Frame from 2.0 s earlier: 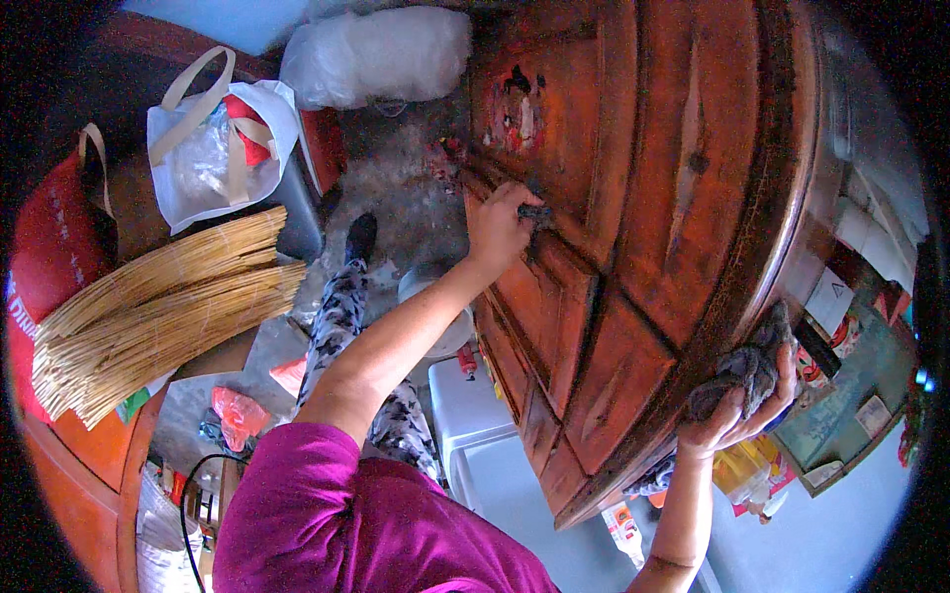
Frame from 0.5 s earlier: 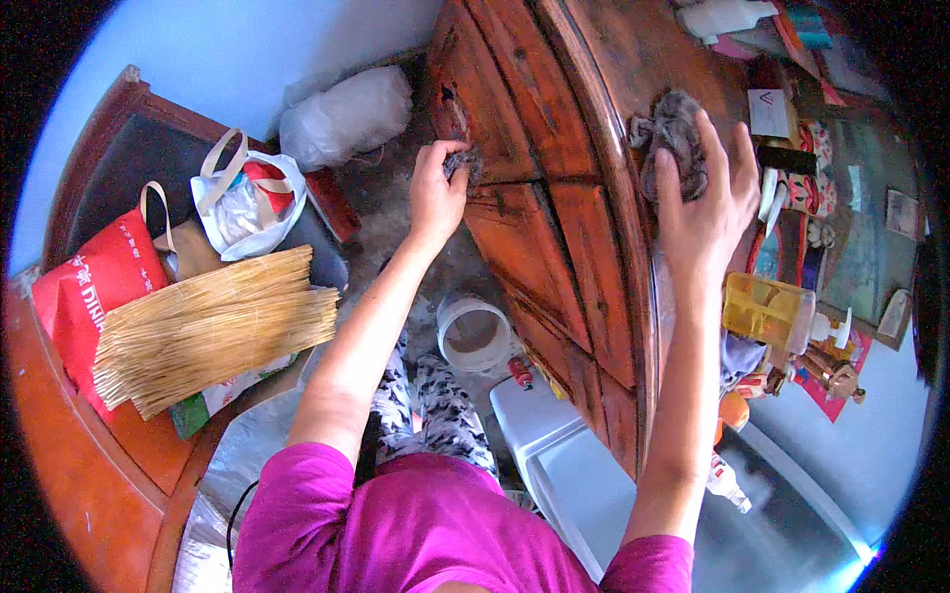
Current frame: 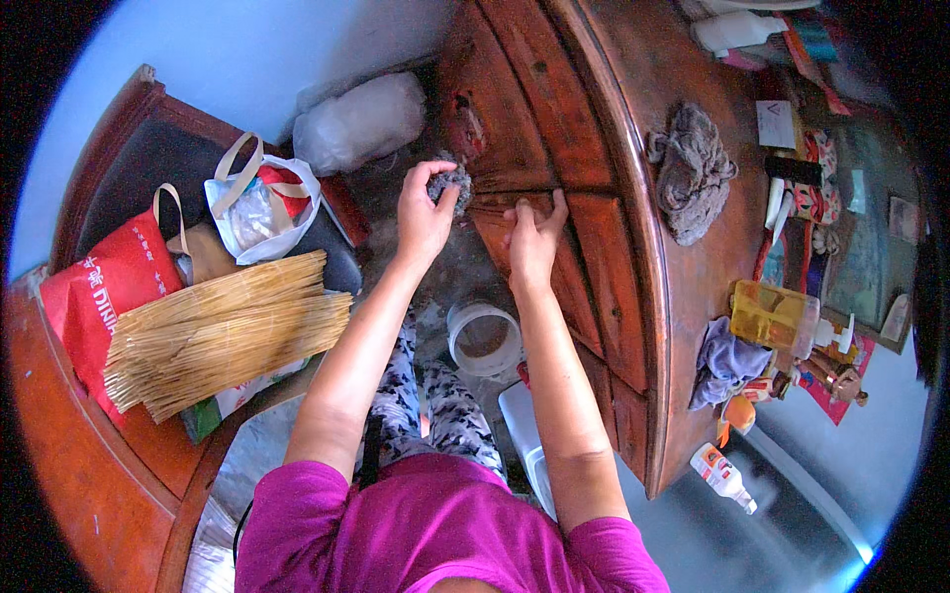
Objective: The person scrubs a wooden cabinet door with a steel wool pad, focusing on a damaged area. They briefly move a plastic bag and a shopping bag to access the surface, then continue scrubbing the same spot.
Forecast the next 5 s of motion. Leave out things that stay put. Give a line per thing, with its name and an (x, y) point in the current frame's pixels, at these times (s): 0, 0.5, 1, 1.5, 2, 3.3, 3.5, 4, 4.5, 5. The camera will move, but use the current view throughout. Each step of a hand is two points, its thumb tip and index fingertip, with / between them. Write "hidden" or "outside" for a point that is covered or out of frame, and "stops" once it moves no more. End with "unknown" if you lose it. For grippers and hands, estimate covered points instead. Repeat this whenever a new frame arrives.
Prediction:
steel wool pad: (450, 185) (457, 194) (488, 193) (465, 190) (466, 184) (459, 34) (478, 33) (478, 57) (459, 174) (480, 116)
wooden cabinet door with torn sticker: (490, 119) (483, 121) (468, 112) (463, 117) (464, 113) (458, 123) (463, 127) (466, 144) (461, 105) (472, 95)
left hand: (455, 185)/(450, 168) (464, 194)/(456, 176) (483, 203)/(486, 184) (468, 199)/(464, 179) (470, 191)/(462, 179) (466, 49)/(455, 37) (475, 39)/(465, 25) (474, 61)/(463, 47) (461, 178)/(454, 164) (480, 121)/(472, 110)
right hand: (522, 207)/(555, 195) (520, 215)/(545, 197) (515, 187)/(502, 187) (508, 181)/(488, 184) (493, 183)/(482, 191) (447, 198)/(451, 177) (439, 198)/(444, 180) (463, 204)/(466, 187) (471, 200)/(472, 186) (498, 195)/(494, 188)

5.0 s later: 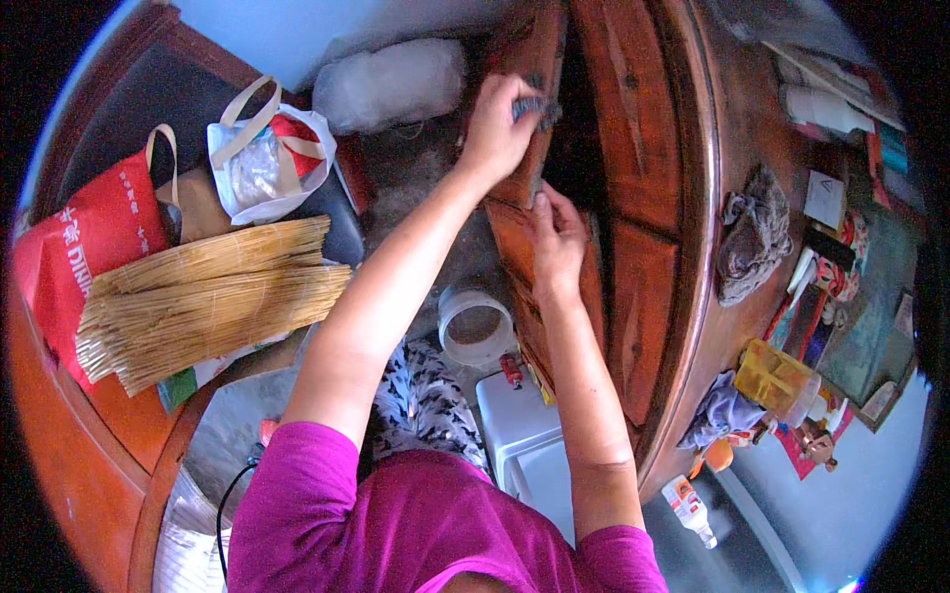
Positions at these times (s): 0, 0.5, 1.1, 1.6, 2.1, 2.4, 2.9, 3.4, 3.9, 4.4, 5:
steel wool pad: (537, 108) (528, 175) (549, 202) (546, 188) (532, 197) (545, 202) (558, 218) (550, 206) (579, 219) (511, 204) (510, 188)
wooden cabinet door with torn sticker: (527, 82) (520, 104) (521, 112) (516, 104) (515, 113) (524, 117) stops
left hand: (536, 113)/(531, 100) (529, 178)/(524, 163) (535, 213)/(544, 200) (542, 203)/(548, 186) (526, 207)/(530, 191) (548, 212)/(547, 195) (551, 226)/(555, 204) (538, 224)/(546, 197) (567, 236)/(578, 215) (508, 207)/(501, 191) (506, 191)/(506, 177)
right hand: (539, 197)/(533, 187) (559, 209)/(549, 196) (570, 208)/(562, 193) (587, 204)/(554, 192) (575, 205)/(567, 186) (584, 210)/(584, 195) (588, 207)/(589, 190) (593, 206)/(593, 190) (602, 224)/(594, 200) (584, 207)/(590, 199) (587, 211)/(593, 201)

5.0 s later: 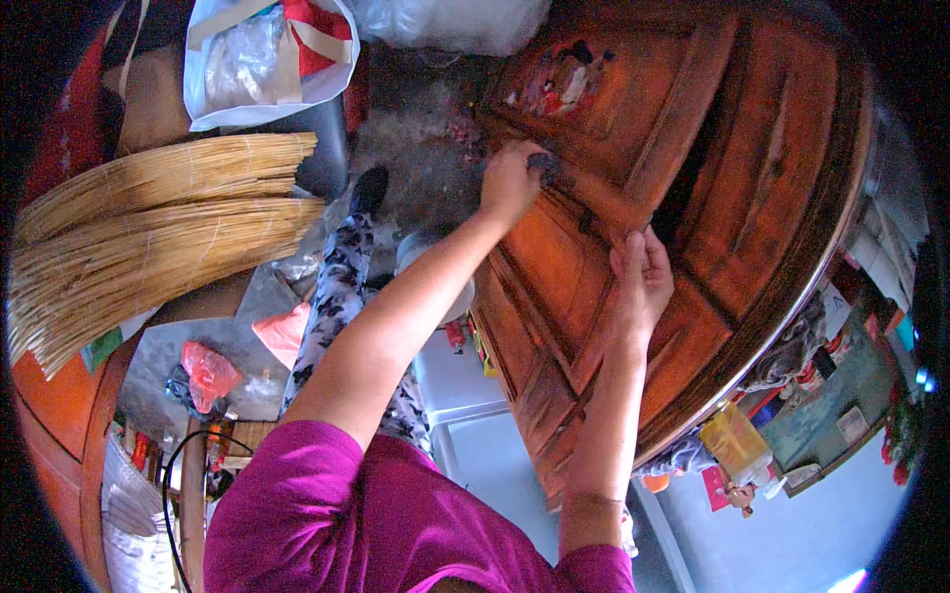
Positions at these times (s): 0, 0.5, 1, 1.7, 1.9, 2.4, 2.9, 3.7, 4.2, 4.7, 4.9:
steel wool pad: (543, 166) (611, 182) (567, 152) (641, 96) (613, 118) (631, 75) (641, 40) (662, 46) (651, 46) (672, 84) (695, 14)
wooden cabinet door with torn sticker: (609, 107) (608, 106) (607, 103) (628, 130) (623, 93) (628, 108) (625, 113) (624, 126) (621, 114) (621, 97) (622, 105)
left hand: (537, 167)/(543, 152) (598, 197)/(614, 179) (561, 160)/(575, 148) (628, 100)/(645, 90) (596, 129)/(617, 119) (616, 85)/(629, 76) (630, 49)/(642, 36) (648, 51)/(664, 34) (638, 49)/(657, 37) (658, 95)/(674, 83) (680, 23)/(691, 12)
right hand: (635, 236)/(636, 223) (629, 243)/(633, 232) (630, 240)/(634, 227) (630, 246)/(633, 234) (615, 240)/(618, 226) (618, 243)/(622, 229) (619, 244)/(622, 232) (605, 244)/(606, 232) (604, 237)/(603, 224) (607, 242)/(609, 227) (599, 234)/(601, 219)

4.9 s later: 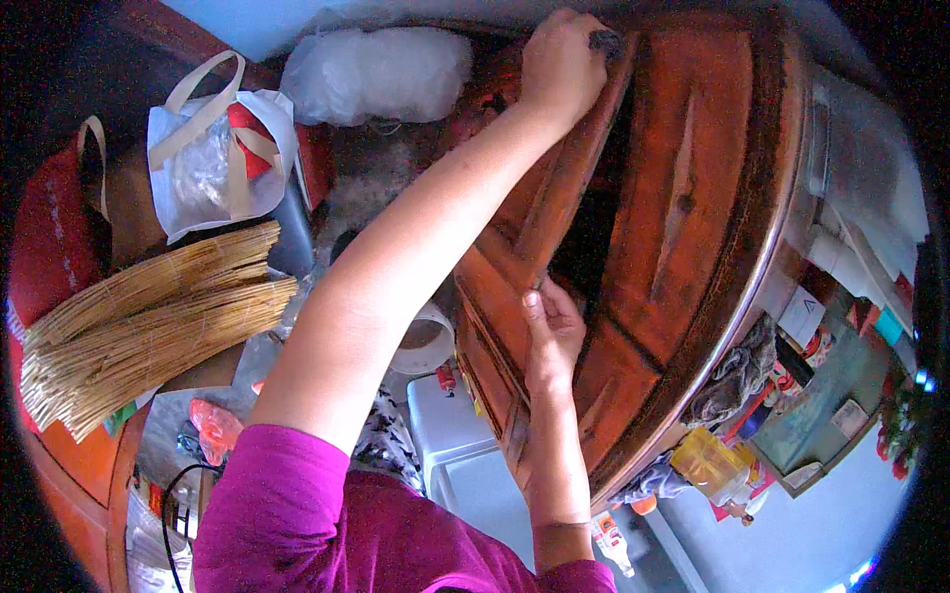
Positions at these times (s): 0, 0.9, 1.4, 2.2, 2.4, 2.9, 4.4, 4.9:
steel wool pad: (604, 44) (546, 227) (612, 56) (502, 254) (479, 242) (409, 194) (406, 225) (397, 222)
grey cleaning rag: (733, 374) (733, 374) (733, 374) (733, 374) (744, 354) (613, 28) (633, 48) (442, 190)
wooden cabinet door with torn sticker: (542, 160) (539, 139) (533, 178) (531, 139) (535, 137) (498, 120) (492, 142) (502, 117)
left hand: (590, 59)/(599, 43) (522, 240)/(559, 216) (601, 68)/(610, 43) (518, 260)/(493, 191) (501, 255)/(489, 190) (442, 219)/(430, 161) (420, 241)/(414, 202) (400, 230)/(387, 194)
right hand: (526, 293)/(534, 275) (535, 297)/(539, 280) (515, 290)/(522, 270) (654, 387)/(690, 374) (730, 370)/(761, 351) (613, 55)/(629, 34) (613, 64)/(634, 52) (443, 248)/(440, 202)

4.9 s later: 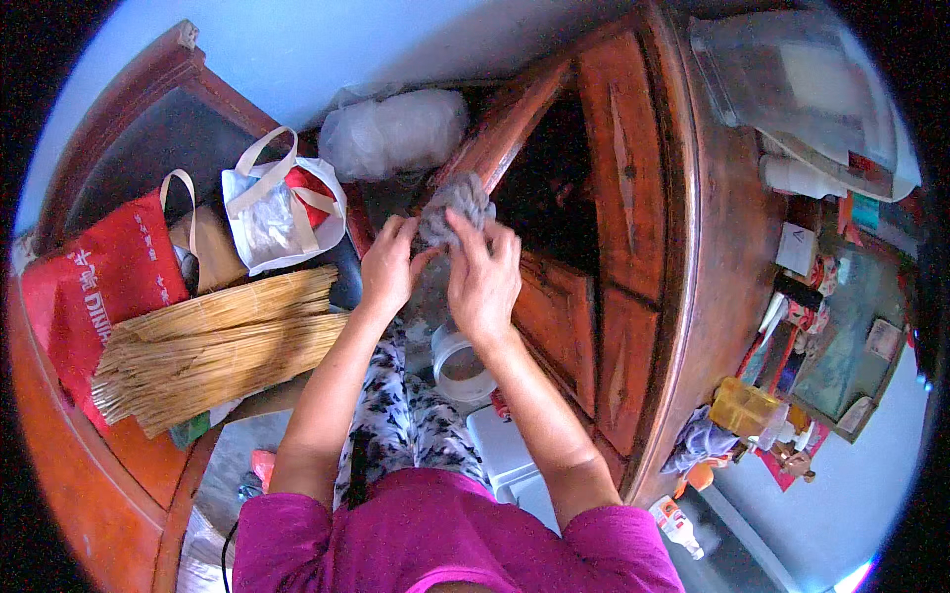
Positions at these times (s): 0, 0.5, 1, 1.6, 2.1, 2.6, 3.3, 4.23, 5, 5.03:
steel wool pad: (430, 242) (423, 241) (441, 248) hidden hidden hidden hidden (736, 235) (735, 249) (735, 249)
grey cleaning rag: (456, 208) (517, 117) (544, 141) (537, 305) (485, 299) (431, 288) (453, 292) (559, 199) (570, 216) (569, 211)
wooden cabinet door with torn sticker: (490, 148) (471, 172) (485, 172) (529, 169) (539, 168) stops
left hand: (433, 248)/(419, 222) (439, 247)/(425, 222) (458, 254)/(444, 228) (520, 266)/(530, 241) (480, 292)/(504, 292) (400, 269)/(432, 257) (428, 286)/(460, 274) (578, 223)/(573, 210) (583, 248)/(582, 210) (583, 236)/(580, 199)
right hand: (466, 251)/(456, 216) (509, 156)/(512, 124) (552, 158)/(561, 125) (533, 351)/(534, 325) (522, 326)/(528, 291) (512, 262)/(519, 245) (482, 292)/(485, 267) (758, 257)/(762, 233) (753, 262)/(756, 241) (753, 262)/(756, 242)

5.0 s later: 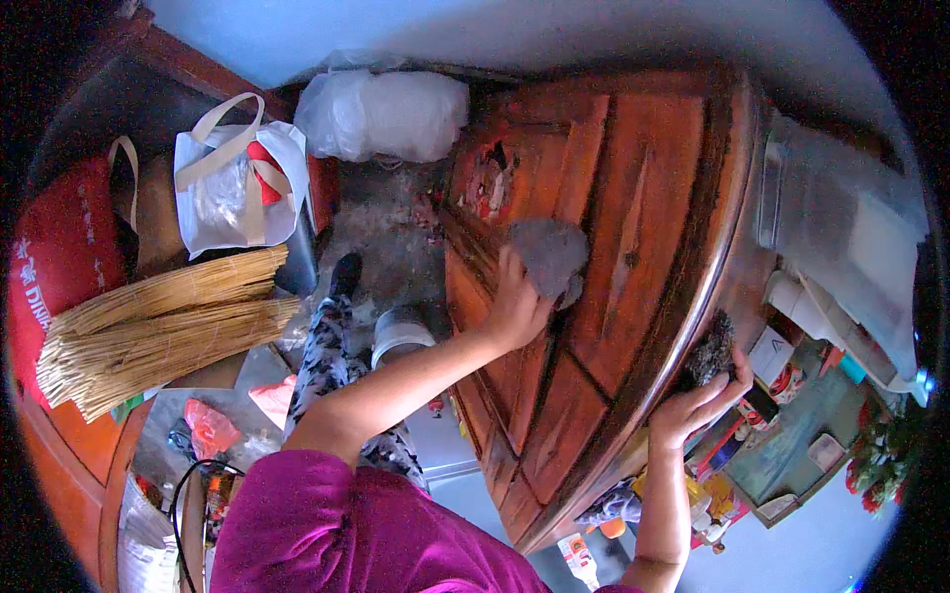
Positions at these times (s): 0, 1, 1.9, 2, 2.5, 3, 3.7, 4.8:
steel wool pad: (711, 351) (716, 381) (716, 418) (717, 416) (722, 406) (718, 379) (705, 351) hidden
grey cleaning rag: (548, 256) (550, 119) (507, 121) (466, 118) (490, 132) (511, 118) (541, 43) (326, 365)
stuffed white plastic bag: (382, 114) (382, 114) (382, 114) (382, 114) (382, 114) (382, 114) (382, 114) (364, 272)
left hand: (554, 284)/(563, 247) (534, 109)/(534, 86) (489, 126)/(498, 105) (458, 119)/(465, 102) (487, 103)/(491, 107) (513, 82)/(503, 80) outside (322, 351)/(325, 341)
right hand: (725, 374)/(734, 350) (724, 395)/(734, 373) (691, 392)/(750, 377) (692, 389)/(751, 373) (688, 401)/(745, 381) (733, 400)/(739, 373) (723, 378)/(727, 351) (375, 274)/(390, 283)

